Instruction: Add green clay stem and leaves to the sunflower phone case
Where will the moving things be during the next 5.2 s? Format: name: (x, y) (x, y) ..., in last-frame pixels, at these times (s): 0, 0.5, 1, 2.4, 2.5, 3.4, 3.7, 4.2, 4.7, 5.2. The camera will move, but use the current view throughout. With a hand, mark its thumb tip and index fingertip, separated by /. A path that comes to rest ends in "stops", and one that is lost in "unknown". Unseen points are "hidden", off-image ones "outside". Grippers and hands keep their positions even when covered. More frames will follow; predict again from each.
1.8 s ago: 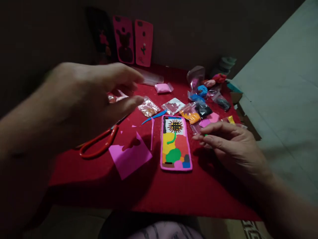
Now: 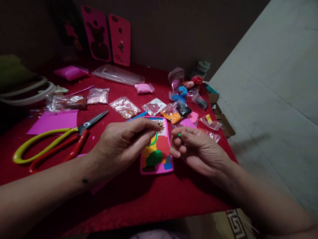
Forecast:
small green clay piece: (179, 135) (177, 133) (177, 134) (185, 135) (184, 134) (184, 135) (186, 136) (185, 133) (185, 133) (182, 133)
right hand: (179, 132)/(173, 132) (177, 130)/(171, 130) (177, 132)/(172, 131) (181, 130)/(183, 139) (181, 131)/(181, 138) (184, 132)/(180, 135) (184, 131)/(186, 138) (184, 130)/(183, 137) (183, 131)/(182, 135) (181, 130)/(182, 138)

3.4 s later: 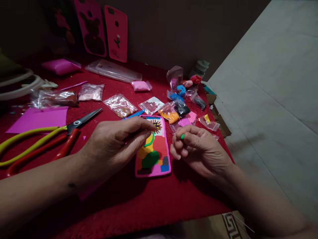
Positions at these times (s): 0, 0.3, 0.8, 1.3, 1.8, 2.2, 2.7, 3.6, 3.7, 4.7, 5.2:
small green clay piece: (182, 137) (185, 137) (184, 135) (184, 135) (181, 134) (181, 134) (182, 137) (164, 146) (164, 146) (164, 147) (163, 150)
left hand: (144, 131)/(154, 132) (145, 132)/(154, 131) (145, 132)/(154, 132) (146, 131)/(155, 132) (148, 132)/(158, 132) (147, 131)/(156, 130) (152, 131)/(156, 129) (167, 149)/(165, 160) (167, 146)/(162, 160) (169, 149)/(162, 160) (166, 149)/(162, 160)
right hand: (183, 133)/(178, 137) (183, 132)/(185, 139) (183, 131)/(182, 138) (182, 132)/(181, 137) (180, 131)/(180, 140) (179, 132)/(178, 136) (180, 136)/(179, 136) (162, 149)/(162, 143) (163, 147)/(162, 141) (164, 148)/(165, 146) (161, 150)/(162, 150)

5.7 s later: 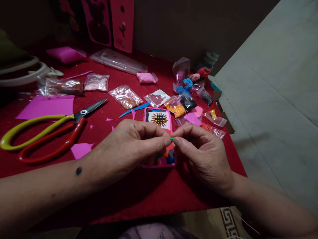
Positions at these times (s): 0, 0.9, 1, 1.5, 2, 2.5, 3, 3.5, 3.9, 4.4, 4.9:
small green clay piece: (172, 139) (170, 140) (170, 140) (172, 140) (171, 141) (170, 141) (169, 137) (169, 141) (173, 125) (163, 130) (161, 130)
left hand: (175, 141)/(171, 151) (171, 144)/(166, 155) (173, 143)/(166, 157) (174, 141)/(166, 156) (168, 136)/(155, 158) (172, 142)/(167, 153) (169, 136)/(161, 150) (171, 141)/(165, 155) (154, 115)/(150, 129) unknown
right hand: (170, 138)/(173, 139) (169, 140)/(171, 142) (169, 140)/(172, 145) (174, 134)/(171, 143) (169, 137)/(174, 143) (166, 145)/(173, 144) (169, 141)/(168, 134) (168, 142)/(168, 142) (174, 126)/(173, 126) (166, 129)/(161, 130) (164, 129)/(160, 131)

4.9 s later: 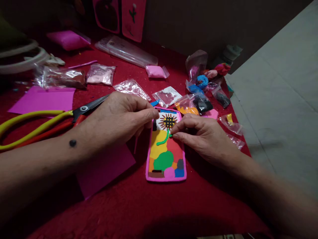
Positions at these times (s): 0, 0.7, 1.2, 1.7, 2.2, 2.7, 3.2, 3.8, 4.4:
small green clay piece: (171, 135) (187, 137) (172, 135) stops
right hand: (174, 134)/(170, 137) (190, 138)/(188, 141) (175, 132)/(171, 134) (174, 132)/(170, 136) (174, 132)/(170, 136) (174, 132)/(170, 138) (179, 134)/(172, 137) (180, 135)/(171, 132) (190, 129)/(184, 127)

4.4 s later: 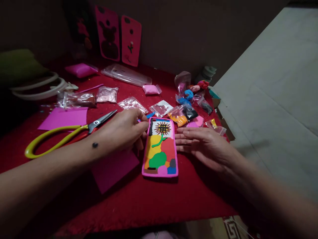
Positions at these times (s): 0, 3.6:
sunflower clay phone case: (160, 147) (178, 155)
left hand: (150, 126)/(147, 131) (169, 136)/(166, 137)
right hand: (179, 132)/(175, 131) (184, 129)/(182, 125)

